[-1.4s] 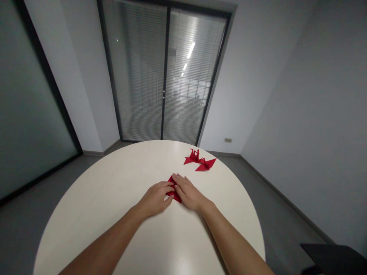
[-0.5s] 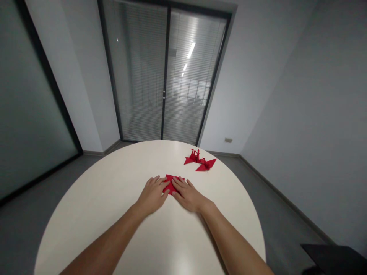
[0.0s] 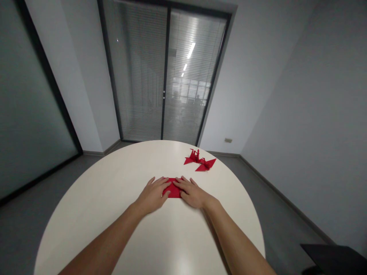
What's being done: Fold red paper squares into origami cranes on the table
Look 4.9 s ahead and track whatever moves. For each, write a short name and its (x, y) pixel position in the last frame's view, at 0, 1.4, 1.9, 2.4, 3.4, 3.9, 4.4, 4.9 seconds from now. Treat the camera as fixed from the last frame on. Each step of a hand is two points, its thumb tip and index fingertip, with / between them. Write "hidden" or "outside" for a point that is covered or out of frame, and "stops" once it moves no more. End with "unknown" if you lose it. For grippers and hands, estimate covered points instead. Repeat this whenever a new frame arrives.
left hand: (168, 191)/(173, 183) (170, 197)/(174, 185) (169, 197)/(173, 185) (170, 198)/(173, 188) (169, 189)/(170, 190) (167, 189)/(171, 185) (176, 195)/(174, 194) (168, 192)/(173, 186)

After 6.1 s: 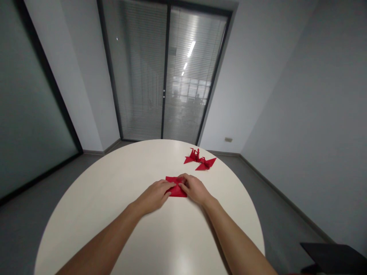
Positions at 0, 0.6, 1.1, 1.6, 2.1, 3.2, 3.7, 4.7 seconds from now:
left hand: (170, 192)/(178, 186) (173, 197)/(176, 184) (174, 193)/(173, 196) (175, 195)/(178, 192) (177, 201)/(180, 197) (173, 200)/(176, 178) (173, 200)/(173, 175) (173, 195)/(174, 183)
right hand: (181, 185)/(179, 179) (176, 190)/(171, 178) (178, 188)/(174, 177) (180, 183)/(178, 176) (181, 183)/(178, 178) (186, 191)/(180, 189) (189, 187)/(185, 185) (187, 188)/(186, 187)

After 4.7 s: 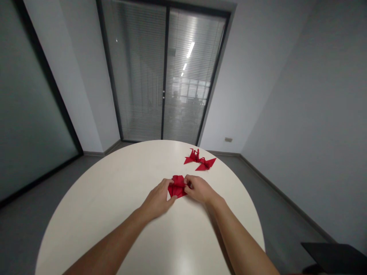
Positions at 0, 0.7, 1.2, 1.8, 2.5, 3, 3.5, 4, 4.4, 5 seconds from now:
left hand: (174, 196)/(175, 183) (173, 194)/(174, 193) (169, 187)/(172, 171) (170, 184)/(173, 182) (168, 180)/(169, 181) (168, 180)/(168, 181) (172, 181)/(172, 178) (171, 184)/(174, 180) (176, 190)/(178, 184) (178, 196)/(184, 188)
right hand: (188, 189)/(187, 188) (182, 192)/(178, 190) (187, 188)/(180, 189) (188, 190)/(182, 189) (186, 179)/(186, 179) (186, 179)/(183, 176) (182, 177)/(182, 174) (184, 179)/(182, 173) (184, 182)/(182, 174) (182, 187)/(178, 177)

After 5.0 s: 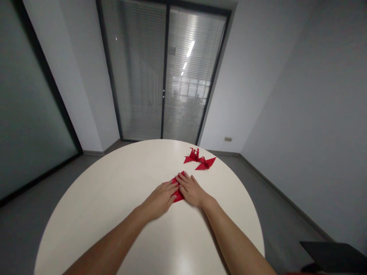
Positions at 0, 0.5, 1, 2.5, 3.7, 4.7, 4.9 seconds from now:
red folded origami paper: (177, 189) (178, 190) (178, 190) (173, 183) (174, 181) (173, 185) (174, 187)
left hand: (176, 196)/(182, 188) (175, 201)/(182, 190) (175, 202)/(182, 190) (168, 194)/(174, 188) (166, 183)/(169, 182) (165, 182)/(162, 174) (165, 184)/(171, 178)
right hand: (181, 186)/(177, 176) (182, 184)/(179, 174) (180, 183)/(177, 174) (179, 195)/(178, 179) (182, 182)/(180, 180) (179, 187)/(174, 179) (182, 186)/(174, 181)

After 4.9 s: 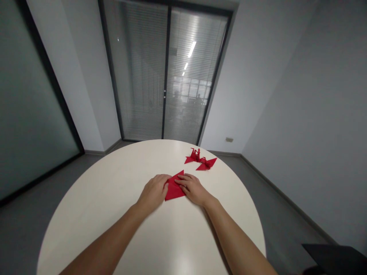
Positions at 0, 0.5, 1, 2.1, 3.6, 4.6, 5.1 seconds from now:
left hand: (165, 184)/(172, 178) (164, 192)/(175, 185) (172, 193)/(175, 185) (163, 182)/(166, 181) (168, 185)/(170, 180) (177, 198)/(182, 189) (177, 201)/(185, 191)
right hand: (182, 186)/(174, 181) (177, 195)/(173, 186) (183, 188)/(179, 188) (181, 181)/(178, 180) (178, 183)/(175, 180) (181, 190)/(177, 177) (180, 185)/(176, 177)

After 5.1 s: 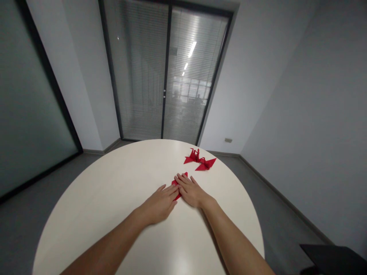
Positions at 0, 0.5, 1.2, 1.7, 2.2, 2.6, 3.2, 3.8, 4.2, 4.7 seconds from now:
red folded origami paper: (177, 189) (177, 190) (174, 185) (174, 185) (174, 186) (175, 189) (173, 188) (167, 183) stops
left hand: (176, 201)/(184, 192) (175, 201)/(183, 192) (166, 193)/(172, 191) (168, 188)/(170, 191) (166, 188)/(172, 189) (173, 195)/(176, 198) (169, 193)/(176, 194) (165, 190)/(170, 188) (166, 189)/(171, 187) (167, 186)/(168, 188)
right hand: (180, 186)/(176, 177) (180, 185)/(175, 176) (180, 191)/(176, 181) (180, 187)/(178, 189) (182, 186)/(180, 187) (180, 187)/(178, 188) (180, 194)/(172, 185) (181, 190)/(176, 188) (181, 187)/(177, 182) (179, 187)/(178, 187)

